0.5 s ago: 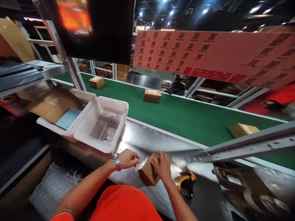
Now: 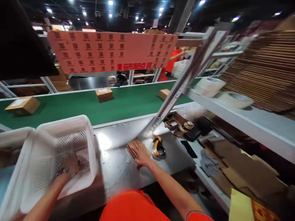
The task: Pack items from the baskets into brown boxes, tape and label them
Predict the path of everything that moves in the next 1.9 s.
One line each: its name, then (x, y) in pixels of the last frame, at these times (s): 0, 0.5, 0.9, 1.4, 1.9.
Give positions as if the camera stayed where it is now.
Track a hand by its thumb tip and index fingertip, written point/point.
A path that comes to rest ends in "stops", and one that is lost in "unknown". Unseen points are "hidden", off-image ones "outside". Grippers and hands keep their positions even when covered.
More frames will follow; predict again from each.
white shipping label: (100, 165) (118, 166) (132, 167) (176, 178) (195, 194)
right hand: (137, 160)/(133, 147) (142, 166)/(141, 147) (139, 155)/(139, 149) (180, 182)/(177, 184) (218, 212)/(202, 209)

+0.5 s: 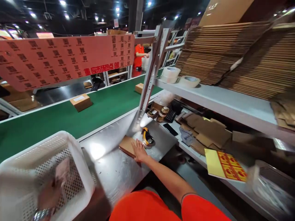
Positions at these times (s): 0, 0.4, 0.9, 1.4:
white shipping label: (112, 171) (126, 166) (165, 159) (181, 166)
right hand: (137, 160)/(132, 143) (130, 151)/(130, 145) (168, 162)/(167, 164) (199, 173)/(189, 175)

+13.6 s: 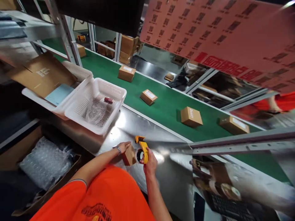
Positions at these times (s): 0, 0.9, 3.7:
yellow tape dispenser: (142, 150) (131, 153) (162, 157)
small brown cardboard box: (129, 155) (125, 156) (137, 150)
left hand: (130, 144)/(131, 144) (128, 140)/(125, 144) (99, 116)/(96, 115)
right hand: (148, 150)/(144, 148) (134, 156)/(133, 154) (146, 155)/(147, 153)

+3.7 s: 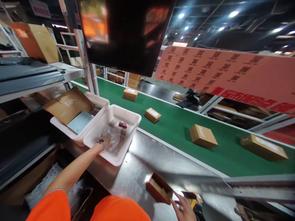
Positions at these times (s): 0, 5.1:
small brown cardboard box: (159, 188) (163, 194)
clear plastic wrap: (112, 134) (164, 193)
left hand: (114, 143)/(111, 142) (160, 188)/(163, 186)

